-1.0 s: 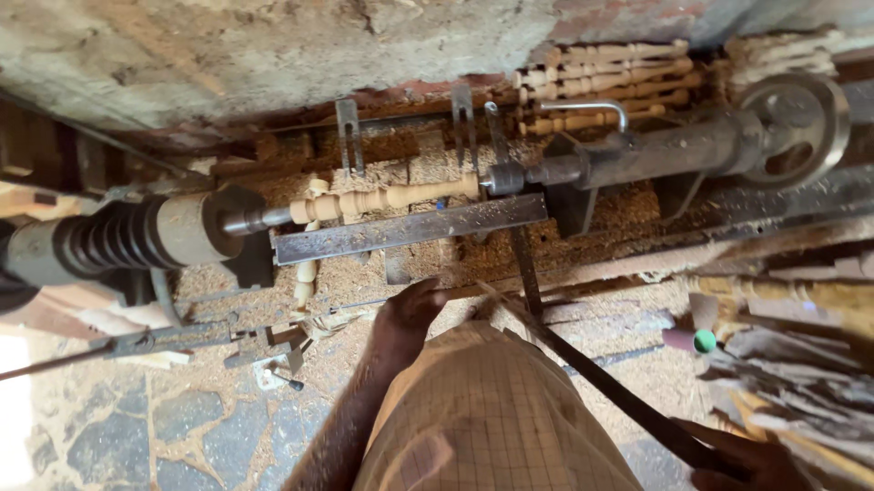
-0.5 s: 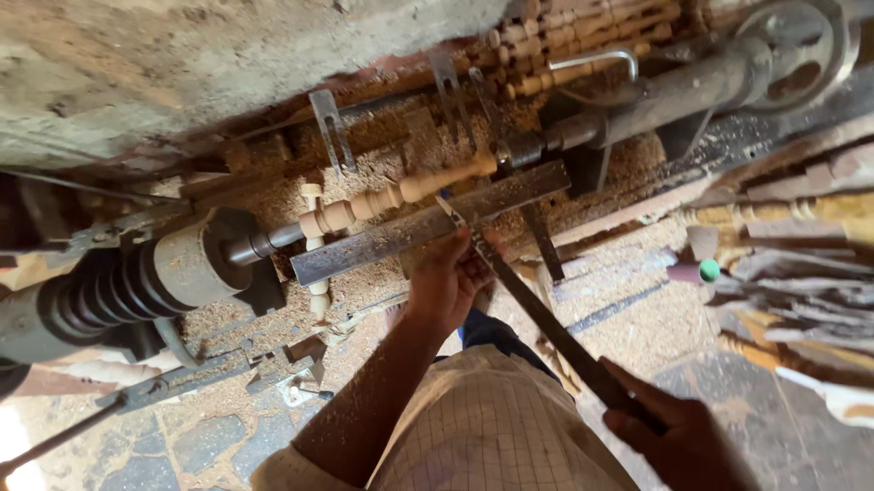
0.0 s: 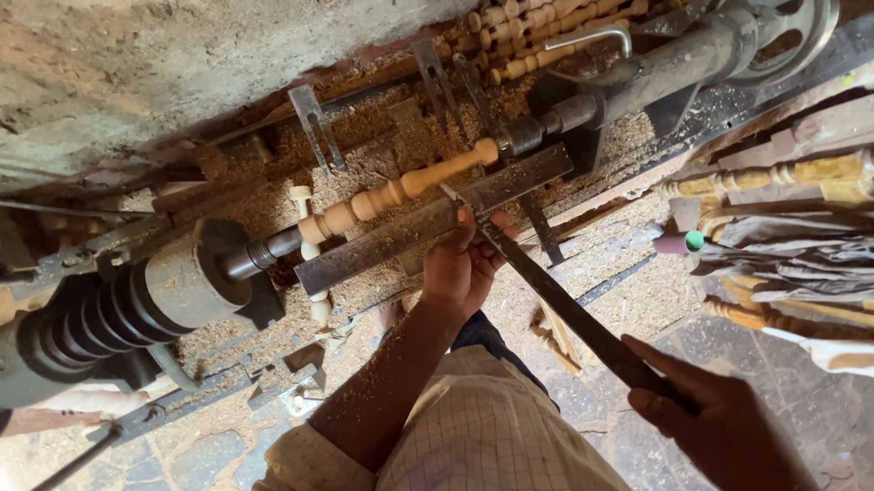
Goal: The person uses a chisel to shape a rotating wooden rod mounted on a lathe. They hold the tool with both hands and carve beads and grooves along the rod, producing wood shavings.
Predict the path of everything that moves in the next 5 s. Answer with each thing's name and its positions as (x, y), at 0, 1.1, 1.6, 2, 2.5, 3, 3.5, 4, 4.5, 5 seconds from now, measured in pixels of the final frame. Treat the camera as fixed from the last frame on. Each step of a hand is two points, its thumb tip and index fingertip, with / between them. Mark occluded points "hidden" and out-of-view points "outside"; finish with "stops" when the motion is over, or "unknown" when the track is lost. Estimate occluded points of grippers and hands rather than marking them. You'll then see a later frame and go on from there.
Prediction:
long dark metal chisel: (567, 308) (502, 341) (550, 319) (519, 330) (542, 318) (526, 326) (559, 308) (585, 256) (601, 237) (602, 270)
left hand: (463, 212)/(487, 216) (459, 203)/(475, 217) (466, 203)/(488, 218) (462, 202)/(481, 218) (464, 208)/(483, 222) (464, 209)/(485, 222) (475, 204)/(494, 216) (462, 210)/(489, 210) (466, 205)/(498, 203) (484, 195)/(506, 195)
right hand: (629, 398)/(634, 350) (508, 442)/(542, 389) (590, 427)/(604, 374) (533, 435)/(560, 383) (577, 424)/(589, 365) (551, 436)/(574, 386) (597, 411)/(610, 348) (671, 323)/(649, 268) (679, 281)/(659, 243) (671, 346)/(662, 290)

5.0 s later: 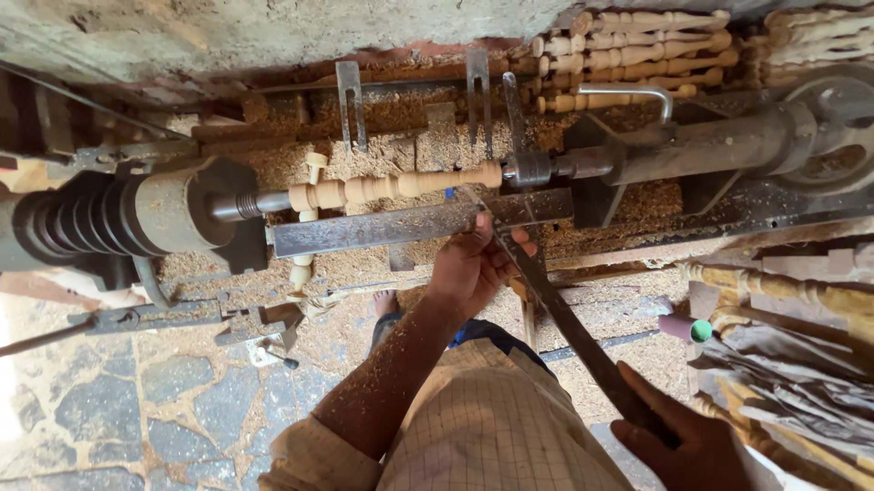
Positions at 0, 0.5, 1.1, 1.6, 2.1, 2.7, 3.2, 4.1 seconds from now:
long dark metal chisel: (571, 327) (518, 347) (507, 381) (508, 348) (537, 320) (540, 315) (543, 358) (420, 194)
left hand: (478, 216)/(502, 223) (487, 218)/(505, 223) (352, 307)/(368, 312) (414, 327)/(412, 291) (467, 243)/(470, 218) (458, 235)/(460, 215) (451, 269)/(454, 249) (345, 422)/(335, 396)
right hand: (615, 427)/(629, 368) (511, 440)/(551, 393) (518, 468)/(542, 441) (563, 431)/(572, 377) (580, 401)/(587, 348) (587, 396)/(591, 342) (587, 442)/(598, 381) (443, 233)/(453, 234)

